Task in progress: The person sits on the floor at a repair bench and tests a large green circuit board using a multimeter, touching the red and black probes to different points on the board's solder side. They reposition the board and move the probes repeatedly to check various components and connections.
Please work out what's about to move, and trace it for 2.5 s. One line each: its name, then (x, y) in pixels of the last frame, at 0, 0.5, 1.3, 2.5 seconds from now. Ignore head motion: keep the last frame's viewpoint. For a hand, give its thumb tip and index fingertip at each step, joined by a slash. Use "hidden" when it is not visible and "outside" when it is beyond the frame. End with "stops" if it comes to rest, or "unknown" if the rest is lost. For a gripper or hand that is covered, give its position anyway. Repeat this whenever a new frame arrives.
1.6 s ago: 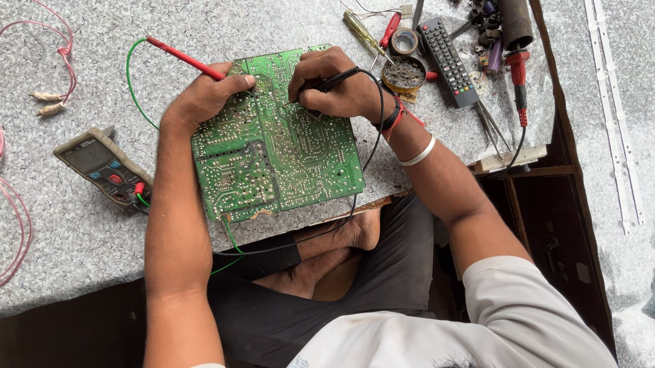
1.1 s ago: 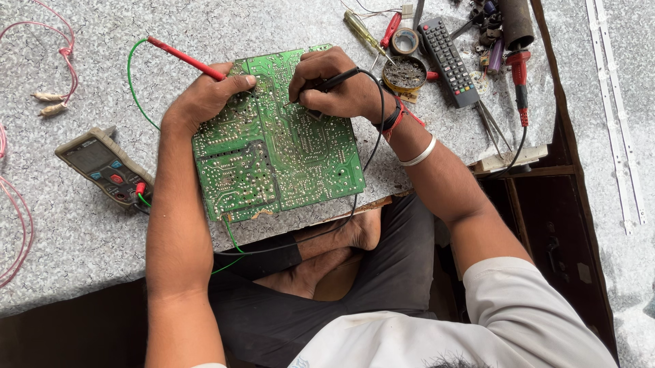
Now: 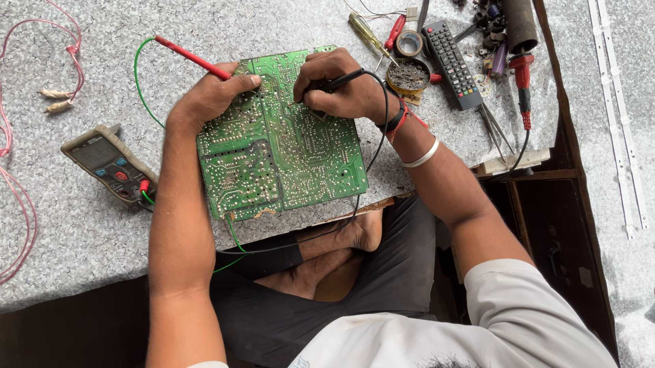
red multimeter probe: (202, 62) (202, 62) (201, 64) (181, 58)
left hand: (258, 79)/(255, 87) (258, 79)/(256, 86) (260, 85)/(258, 64) (192, 32)/(232, 38)

